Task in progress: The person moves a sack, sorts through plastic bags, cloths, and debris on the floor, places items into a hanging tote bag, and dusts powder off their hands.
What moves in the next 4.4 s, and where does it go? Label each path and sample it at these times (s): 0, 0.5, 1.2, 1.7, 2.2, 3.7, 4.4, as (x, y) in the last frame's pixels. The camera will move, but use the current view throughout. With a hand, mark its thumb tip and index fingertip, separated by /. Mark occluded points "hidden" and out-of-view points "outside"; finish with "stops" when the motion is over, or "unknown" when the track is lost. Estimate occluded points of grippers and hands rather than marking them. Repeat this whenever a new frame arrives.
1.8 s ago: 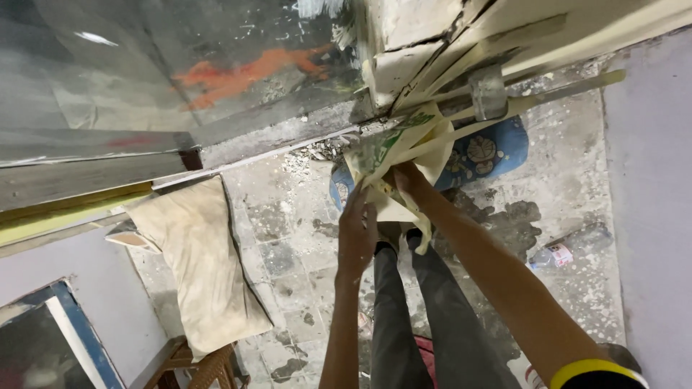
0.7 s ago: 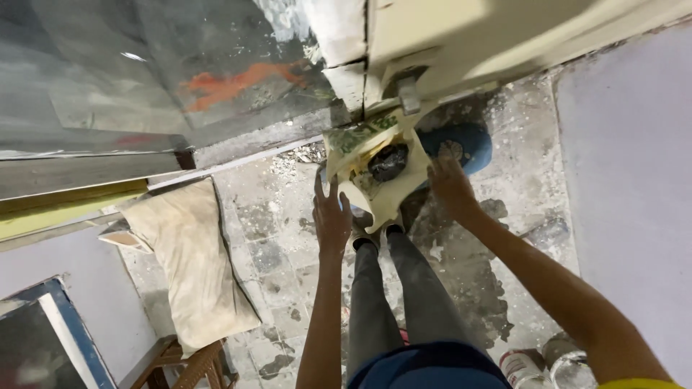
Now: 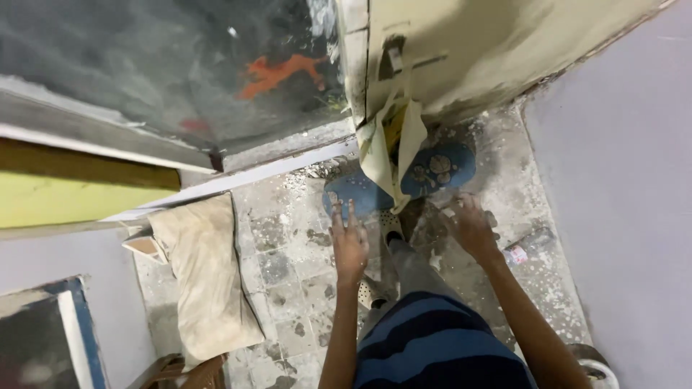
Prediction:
clear plastic drink bag with red straw: hidden hidden (362, 363) (362, 363) (362, 363) (362, 363) (325, 370)
left hand: (361, 225)/(349, 201) (381, 306)/(370, 281) outside/(422, 388) outside outside outside outside
right hand: (442, 217)/(447, 206) (478, 315)/(476, 299) outside outside outside (324, 360)/(320, 362) (329, 371)/(324, 375)

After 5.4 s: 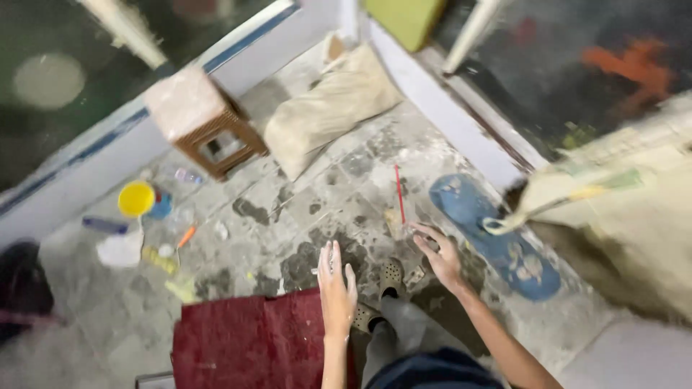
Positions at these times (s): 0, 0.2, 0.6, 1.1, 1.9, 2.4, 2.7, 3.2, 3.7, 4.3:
cream tote bag with green print: (573, 194) (573, 194) (573, 194) (573, 194) (573, 194) (573, 194) (589, 185) (576, 186) (585, 175) (580, 193)
clear plastic drink bag with red straw: (397, 218) (432, 214) (533, 213) (611, 212) (633, 226) (634, 223) (629, 214) (624, 210) hidden hidden
left hand: (348, 266)/(333, 242) (388, 245)/(377, 216) (502, 229)/(508, 195) (596, 198)/(621, 170) (622, 171)/(649, 151) (618, 174)/(637, 157) (628, 181)/(645, 168) (607, 178)/(620, 167) (620, 168)/(621, 155) (623, 161)/(623, 147)
right hand: (416, 239)/(412, 226) (457, 237)/(455, 221) (578, 246)/(578, 228) (660, 234)/(672, 222) (664, 223)/(684, 216) (672, 215)/(687, 211) (678, 206)/(688, 202) (678, 207)/(681, 202) (645, 171)/(642, 172) (621, 219)/(617, 212)

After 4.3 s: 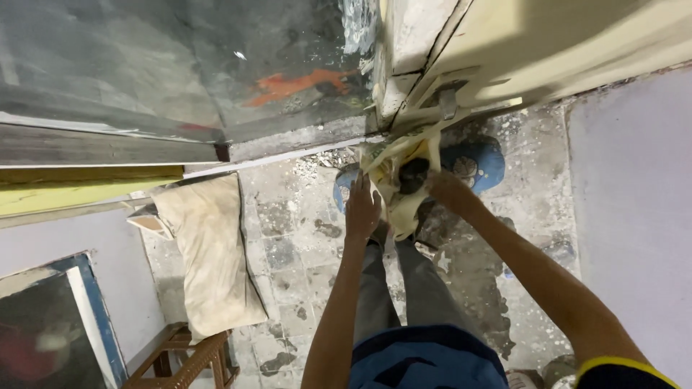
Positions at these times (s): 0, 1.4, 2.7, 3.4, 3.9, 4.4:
cream tote bag with green print: (400, 176) (426, 170) stops
left hand: (376, 191)/(365, 174) (347, 249)/(330, 226) outside outside outside outside
right hand: (437, 192)/(430, 188) (404, 250)/(403, 222) outside outside outside outside

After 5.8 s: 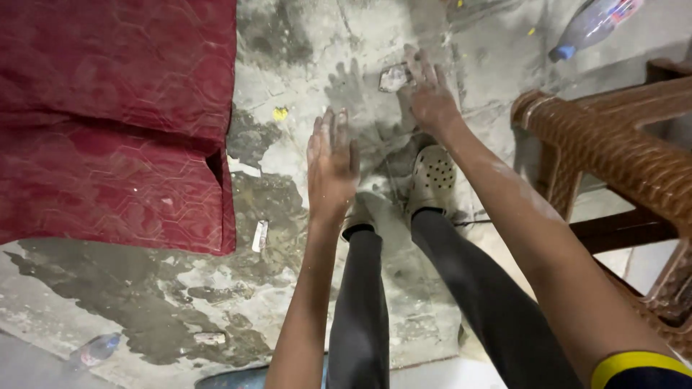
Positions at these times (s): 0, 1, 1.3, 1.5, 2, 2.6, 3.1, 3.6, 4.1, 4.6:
crumpled white wrapper: (395, 78) (356, 247) (241, 346) outside outside hidden outside outside outside outside
left hand: (355, 145)/(343, 112) (295, 269)/(286, 236) outside/(134, 350) outside outside outside outside outside outside outside
right hand: (415, 105)/(406, 93) (355, 271)/(356, 263) (246, 372)/(261, 365) outside outside unknown

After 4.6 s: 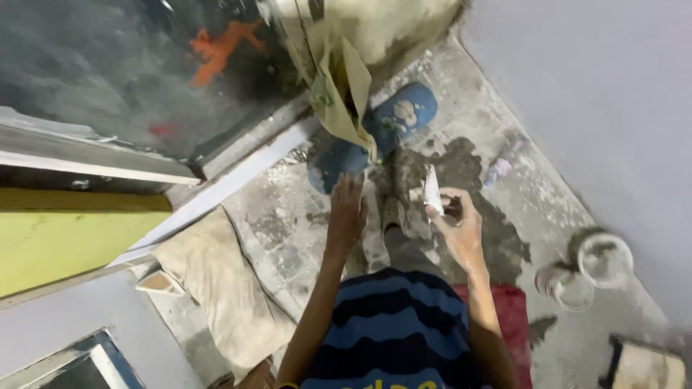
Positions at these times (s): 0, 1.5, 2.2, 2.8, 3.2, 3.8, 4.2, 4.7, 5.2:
cream tote bag with green print: (341, 92) (361, 103) (355, 107) (374, 111) (372, 108) (365, 98) stops
crumpled white wrapper: (432, 191) (393, 80) (361, 91) hidden hidden hidden hidden hidden hidden
left hand: (364, 200)/(360, 175) (358, 107)/(344, 94) (350, 99)/(338, 91) (348, 100)/(337, 95) (354, 107)/(343, 97) (361, 115)/(346, 100) (367, 147)/(345, 130) (339, 225)/(312, 213) (282, 225)/(259, 219)
right hand: (428, 212)/(439, 196) (396, 84)/(397, 81) (368, 89)/(366, 79) (393, 77)/(396, 66) (396, 92)/(399, 76) (400, 108)/(401, 100) (411, 123)/(409, 111) (379, 169)/(375, 152) (317, 175)/(312, 161)

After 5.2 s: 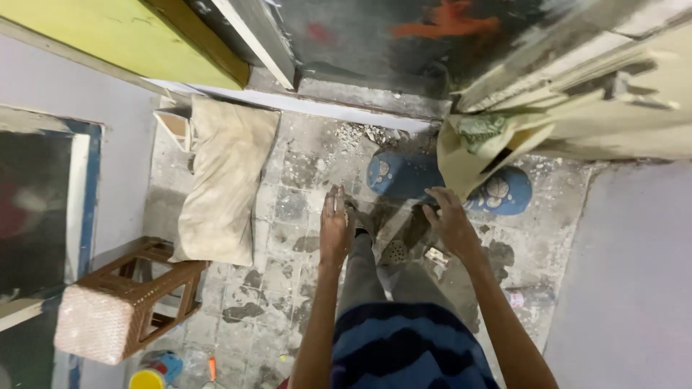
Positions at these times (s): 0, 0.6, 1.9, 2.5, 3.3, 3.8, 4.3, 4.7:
cream tote bag with green print: (487, 146) (487, 146) (487, 146) (487, 146) (487, 146) (472, 124) (478, 122) (478, 129)
beige sandpaper scrap: hidden (377, 113) (379, 137) (391, 117) (523, 123) (543, 122) (502, 122) hidden
left hand: (352, 211)/(340, 187) (352, 153)/(347, 140) (365, 159)/(363, 146) (360, 141)/(354, 123) (468, 130)/(476, 107) (500, 130)/(507, 113) (509, 124)/(510, 107) (512, 124)/(515, 105)
right hand: (425, 210)/(429, 192) (386, 151)/(389, 144) (386, 148)/(383, 144) (395, 139)/(394, 129) (517, 146)/(518, 141) (550, 143)/(550, 135) (514, 115)/(502, 119) (510, 121)/(512, 115)

